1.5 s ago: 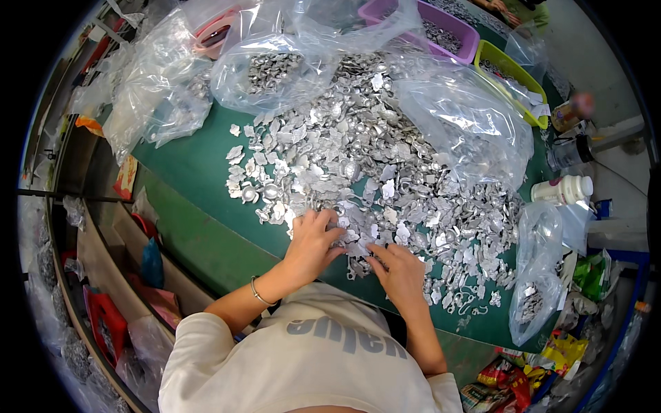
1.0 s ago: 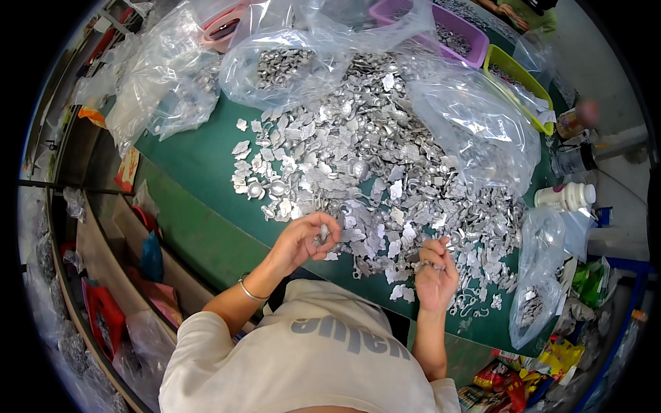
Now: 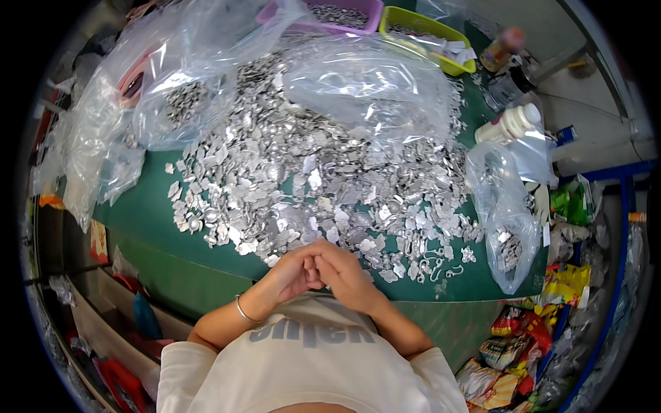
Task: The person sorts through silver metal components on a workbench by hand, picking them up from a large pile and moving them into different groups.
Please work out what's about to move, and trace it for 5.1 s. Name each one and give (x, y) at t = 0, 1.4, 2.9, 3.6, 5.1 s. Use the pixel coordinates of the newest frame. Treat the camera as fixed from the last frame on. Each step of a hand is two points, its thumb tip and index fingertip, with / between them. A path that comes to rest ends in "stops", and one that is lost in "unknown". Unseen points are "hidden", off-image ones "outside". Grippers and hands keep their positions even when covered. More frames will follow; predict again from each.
small bunch of silver metal parts: hidden (421, 236) (450, 215) hidden (437, 186)
left hand: (315, 242)/(330, 256) (372, 227)/(382, 226) (376, 243)/(381, 239) stops
right hand: (317, 261)/(303, 256) (413, 224)/(418, 225) (455, 205)/(450, 203) (427, 202)/(438, 203) (424, 178)/(428, 182)

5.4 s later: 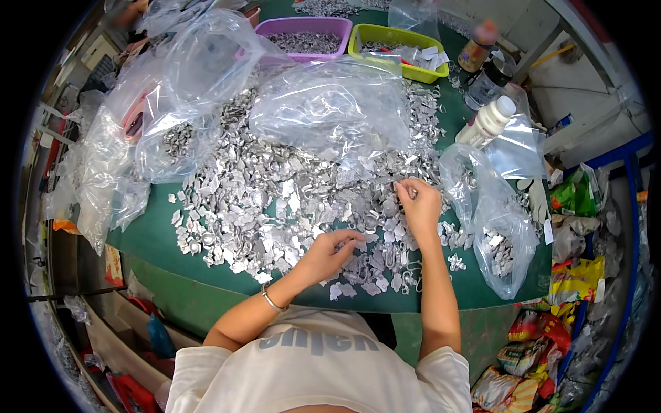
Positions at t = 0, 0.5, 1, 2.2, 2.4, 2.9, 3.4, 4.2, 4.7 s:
handful of small silver metal parts: hidden hidden (349, 253) (333, 251) (331, 251) (338, 251) hidden hidden hidden
small bunch of silver metal parts: (411, 192) (395, 196) (379, 232) hidden hidden hidden hidden hidden hidden
round silver metal part: hidden hidden hidden hidden hidden (385, 220) (366, 233) (364, 239) hidden
left hand: (355, 243)/(365, 240) (349, 236)/(359, 235) (349, 228)/(366, 234) (339, 229)/(352, 236) (336, 230)/(349, 237) (349, 232)/(359, 232) (363, 237)/(366, 229) (362, 249)/(365, 235) (338, 231)/(342, 223)
right hand: (400, 187)/(405, 186) (381, 192)/(389, 189) (363, 230)/(361, 227) (382, 197)/(389, 184) (391, 198)/(398, 192) (389, 226)/(388, 212) (374, 238)/(370, 228) (371, 245)/(372, 228) (382, 231)/(383, 229)

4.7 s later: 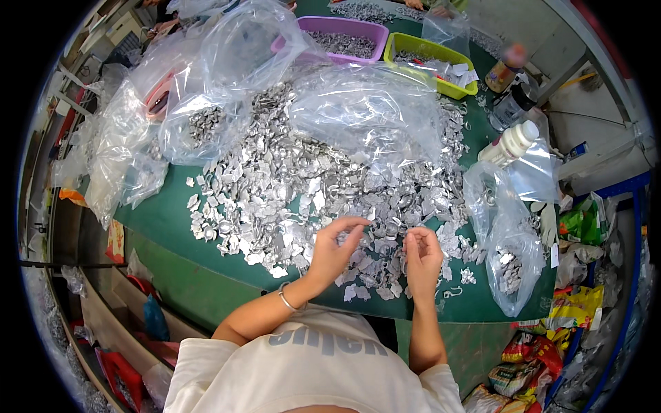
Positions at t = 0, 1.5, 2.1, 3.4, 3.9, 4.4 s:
left hand: (361, 232)/(366, 225) (362, 239)/(369, 246) (368, 255)/(375, 258) (364, 232)/(375, 222) (360, 229)/(368, 224) (362, 229)/(369, 223)
right hand: (403, 237)/(404, 235) (387, 256)/(391, 250) (459, 228)/(466, 225) (389, 230)/(393, 223) (424, 208)/(414, 209) (409, 188)/(413, 176)

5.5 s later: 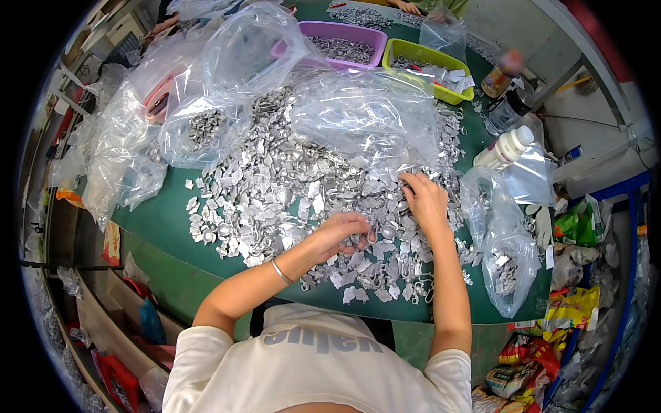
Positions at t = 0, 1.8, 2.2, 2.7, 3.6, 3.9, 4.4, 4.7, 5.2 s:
handful of small silver metal parts: (350, 241) (356, 244) (359, 243) (365, 247) (353, 234) (348, 230) hidden hidden hidden
left hand: (369, 226)/(371, 230) (373, 223)/(377, 232) (374, 224)/(380, 234) (376, 227)/(386, 229) (361, 214)/(375, 219) (347, 205)/(359, 206) (189, 116)/(196, 110) (232, 174)/(237, 159) (288, 250)/(290, 237)
right hand: (409, 187)/(405, 176) (412, 189)/(412, 186) (416, 191)/(417, 190) (412, 211)/(404, 209) (347, 236)/(345, 228) (350, 235)/(346, 229) (362, 239)/(357, 238) (366, 237)/(361, 236) (302, 173)/(297, 167)

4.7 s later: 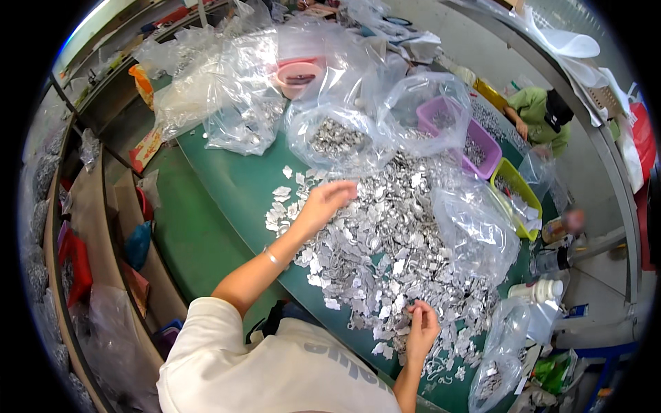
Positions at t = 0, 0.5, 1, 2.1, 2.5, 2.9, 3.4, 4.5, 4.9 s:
left hand: (347, 196)/(355, 185) (348, 286)/(357, 276) (364, 236)/(381, 224) (389, 215)/(396, 211) (379, 227)/(389, 220) (386, 246)/(385, 236) (384, 229)/(382, 228) (390, 256)/(395, 250) (394, 247)/(398, 243)
right hand: (417, 309)/(413, 306) (395, 231)/(394, 223) (414, 255)/(415, 246) (410, 239)/(412, 238) (398, 249)/(397, 247) (410, 247)/(411, 247) (390, 257)/(401, 248) (401, 276)/(405, 271) (412, 254)/(417, 250)

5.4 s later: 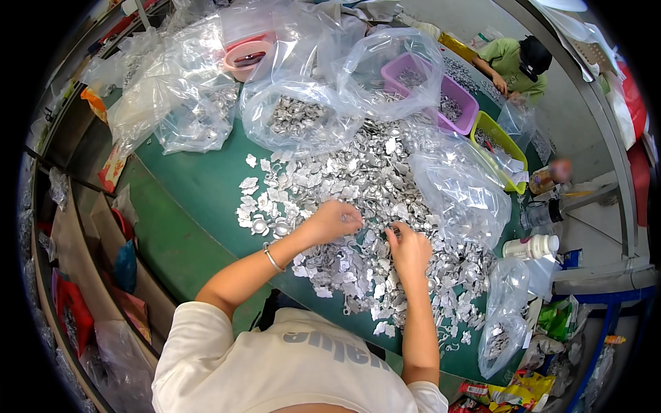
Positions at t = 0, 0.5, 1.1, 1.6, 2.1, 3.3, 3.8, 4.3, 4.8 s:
handful of small silver metal parts: (348, 218) (352, 218) (356, 218) (358, 213) (360, 208) (354, 268) (352, 280) (343, 294) (338, 292)
small bunch of silver metal parts: hidden (418, 231) (419, 236) (419, 242) hidden (385, 249) hidden hidden hidden
left hand: (360, 227)/(359, 223) (380, 237)/(374, 228) (369, 207)/(372, 216) (373, 230)/(368, 228) (365, 212)/(367, 211) (367, 245)/(377, 254) (364, 262)/(373, 275) (357, 285)/(369, 282) (353, 282)/(365, 281)
right hand: (388, 230)/(396, 228) (406, 221)/(410, 223) (391, 223)/(398, 230) (427, 225)/(417, 223) (377, 232)/(383, 233) (381, 246)/(379, 239) (357, 224)/(358, 203) (358, 266)/(359, 252) (346, 259)/(342, 245)

